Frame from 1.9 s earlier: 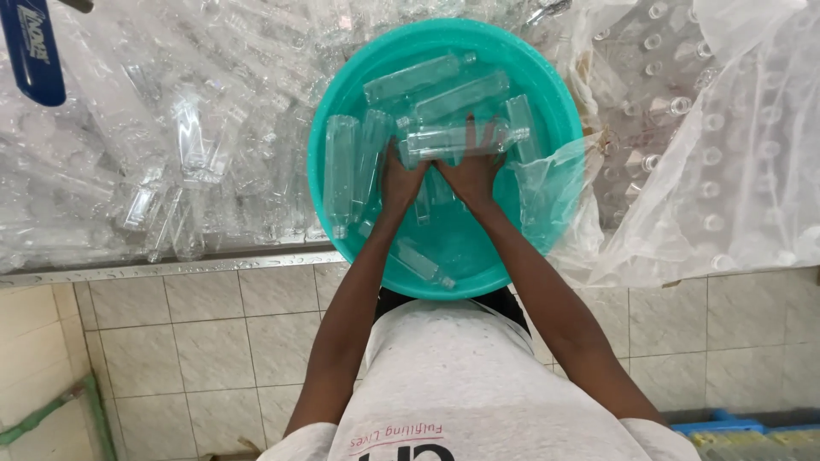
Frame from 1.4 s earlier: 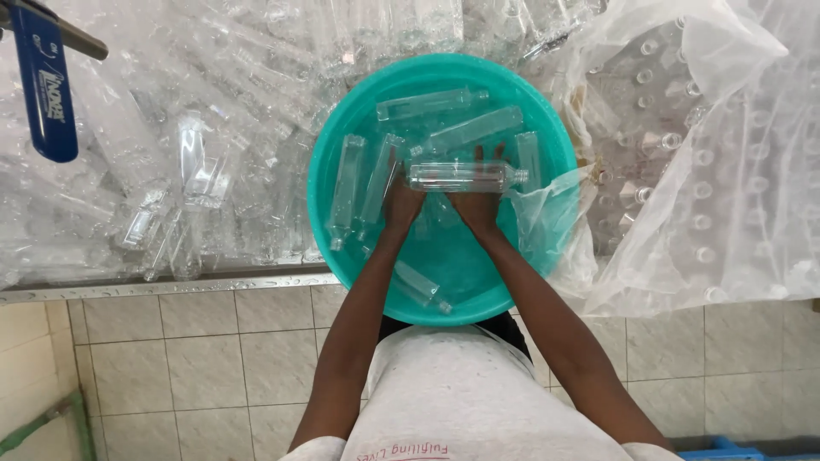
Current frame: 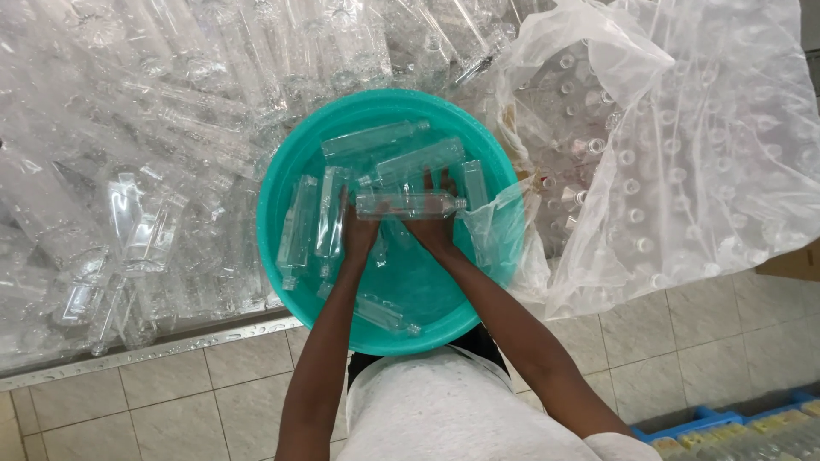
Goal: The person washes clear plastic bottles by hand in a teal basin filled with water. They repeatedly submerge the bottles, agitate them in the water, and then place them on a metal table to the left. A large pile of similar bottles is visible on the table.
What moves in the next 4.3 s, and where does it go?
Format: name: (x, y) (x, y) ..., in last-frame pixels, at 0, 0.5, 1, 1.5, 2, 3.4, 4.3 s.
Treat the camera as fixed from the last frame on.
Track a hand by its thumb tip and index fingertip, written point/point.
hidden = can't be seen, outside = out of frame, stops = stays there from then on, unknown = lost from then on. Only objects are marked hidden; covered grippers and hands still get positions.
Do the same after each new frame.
left hand: (389, 203)/(360, 187) (386, 206)/(361, 186) (387, 203)/(366, 196) (389, 201)/(364, 187) (395, 203)/(378, 192) (392, 201)/(374, 192) (388, 199)/(364, 186)
right hand: (396, 201)/(423, 174) (394, 205)/(412, 183) (392, 200)/(411, 177) (389, 206)/(416, 178) (393, 205)/(416, 177) (404, 191)/(435, 162) (405, 193)/(426, 169)

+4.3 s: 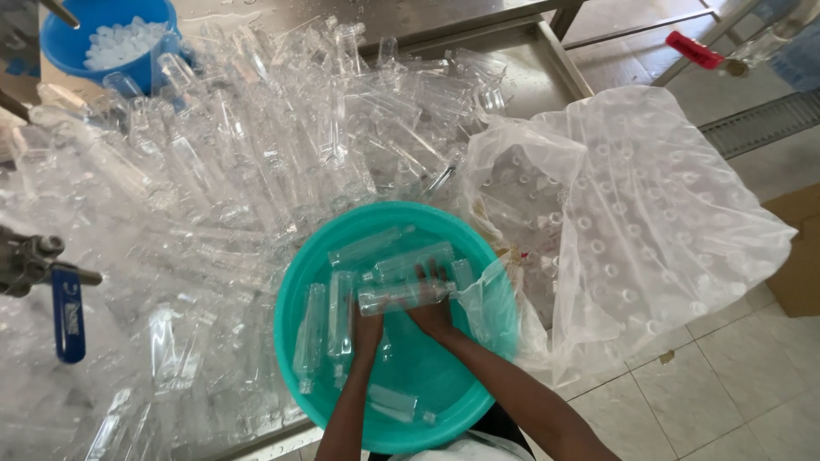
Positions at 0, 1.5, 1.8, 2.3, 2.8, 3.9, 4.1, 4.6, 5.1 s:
clear plastic bottle: hidden (486, 375) (488, 379) (482, 373) (475, 402) (447, 377) (454, 389) (422, 394) (420, 371)
left hand: (389, 296)/(367, 289) (361, 381)/(365, 366) (360, 393)/(362, 381) (358, 388)/(362, 376) (352, 396)/(358, 387) (359, 397)/(363, 390) (360, 382)/(365, 374) (396, 379)/(415, 360) (398, 355)/(416, 342)
right hand: (403, 289)/(418, 265) (459, 318)/(420, 300) (464, 323)/(429, 307) (458, 321)/(439, 299) (452, 340)/(429, 317) (438, 326)/(430, 327) (445, 329)/(426, 315) (425, 340)/(397, 350) (441, 379)/(428, 325)

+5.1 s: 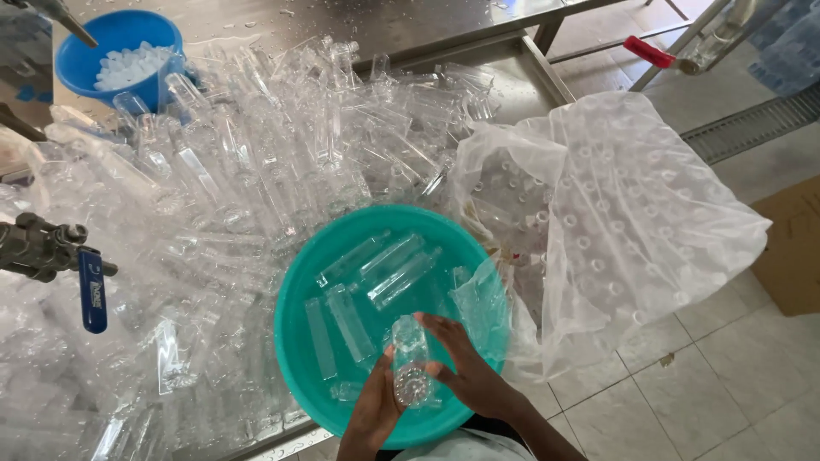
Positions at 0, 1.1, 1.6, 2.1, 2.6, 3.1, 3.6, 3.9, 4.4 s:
clear plastic bottle: (410, 361) (473, 66) hidden hidden hidden hidden hidden hidden hidden
clear plastic bottle: hidden (426, 344) (426, 344) (426, 344) (426, 344) (428, 356) (467, 344) (490, 344) (454, 333)
clear plastic bottle: (404, 278) (404, 278) (404, 278) (404, 278) (404, 278) (404, 278) (428, 270) (408, 287) (381, 303)
clear plastic bottle: (391, 257) (391, 257) (391, 257) (391, 257) (391, 257) (391, 257) (407, 257) (390, 275) hidden
left hand: (389, 348)/(407, 337) (379, 344)/(355, 336) (376, 325)/(338, 318) (372, 333)/(335, 317) (362, 342)/(340, 323) (391, 316)/(369, 309) (435, 286)/(420, 245) (413, 298)/(405, 265) (387, 292)/(359, 277)
right hand: (429, 364)/(417, 316) (443, 99)/(476, 76) (413, 299)/(408, 287) (410, 300)/(398, 281) (444, 268)/(417, 240) (408, 312)/(418, 285) (458, 293)/(451, 286) (472, 294)/(456, 288) (444, 286)/(425, 299)

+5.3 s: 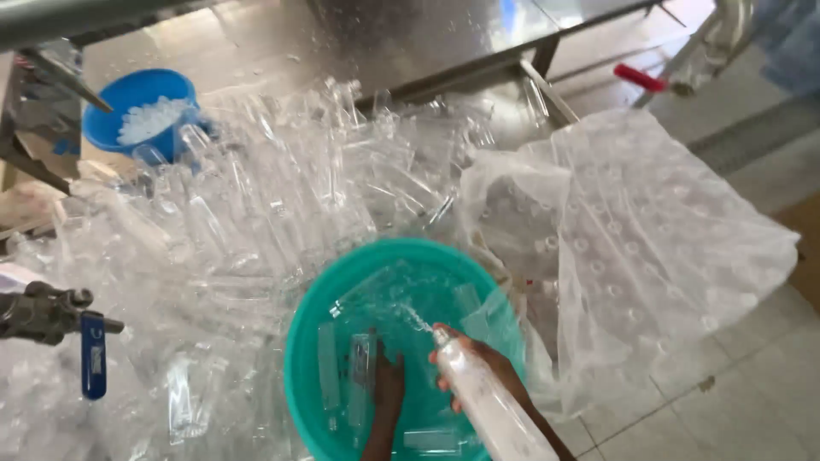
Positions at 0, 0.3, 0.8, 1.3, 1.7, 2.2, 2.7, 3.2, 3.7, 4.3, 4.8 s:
clear plastic bottle: (493, 403) (484, 401) (483, 400) (490, 403) (475, 389) (462, 372) (493, 338) hidden hidden hidden hidden
clear plastic bottle: hidden hidden hidden hidden hidden hidden hidden hidden (402, 323) (470, 326) (464, 334)
left hand: (399, 351)/(375, 332) (397, 346)/(373, 333) (400, 341)/(369, 320) (401, 350)/(376, 329) (402, 339)/(370, 322) (405, 336)/(370, 322) (397, 360)/(396, 324) (417, 337)/(383, 323) (416, 354)/(376, 331) (409, 373)/(367, 361) (414, 368)/(378, 346)
right hand: (466, 340)/(435, 329) (465, 339)/(437, 333) (461, 335)/(440, 331) (474, 339)/(455, 334) (461, 340)/(445, 337) (457, 321)/(447, 319) (483, 299)/(453, 321) (442, 206)/(432, 217) (385, 327)/(396, 290) (458, 297)/(443, 307) (449, 296)/(431, 307)

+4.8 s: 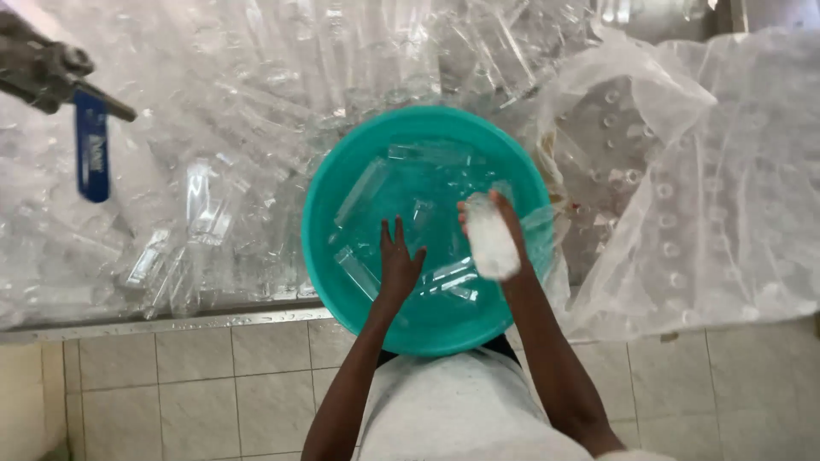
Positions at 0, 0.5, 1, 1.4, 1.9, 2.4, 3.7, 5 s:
clear plastic bottle: (491, 237) (473, 236) (483, 243) (540, 269) (545, 271) (542, 285) hidden hidden
left hand: (425, 249)/(397, 216) (433, 261)/(423, 234) (426, 254)/(417, 229) (342, 261)/(330, 243) (397, 280)/(334, 264) (401, 252)/(374, 218) (417, 231)/(407, 199) (419, 245)/(415, 208)
right hand: (490, 193)/(467, 198) (483, 189)/(456, 204) (479, 196)/(452, 213) (528, 206)/(485, 204) (533, 211)/(482, 223) (539, 231)/(495, 229) unknown

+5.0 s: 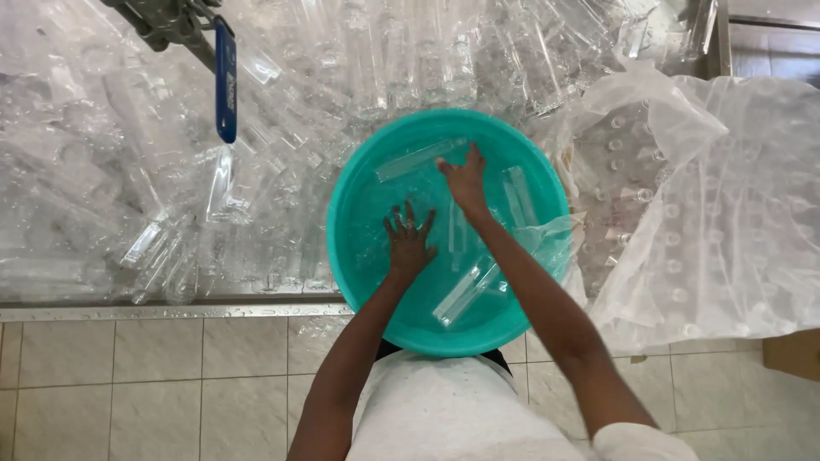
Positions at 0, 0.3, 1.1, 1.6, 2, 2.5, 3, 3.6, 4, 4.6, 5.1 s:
clear plastic bottle: (420, 160) (413, 181) hidden hidden hidden hidden hidden hidden hidden hidden hidden
clear plastic bottle: (520, 205) (520, 205) (508, 205) (509, 175) (492, 194) (486, 201) stops
left hand: (433, 245)/(435, 207) (432, 249)/(432, 214) (431, 244)/(432, 205) (430, 242)/(427, 205) (429, 246)/(420, 217) (430, 244)/(422, 216) (427, 244)/(421, 204) stops
right hand: (437, 160)/(465, 144) (416, 159)/(442, 153) (536, 219)/(521, 218) (499, 224)/(499, 186) (454, 202)/(488, 161) (455, 199)/(491, 170) (456, 201)/(487, 172) stops

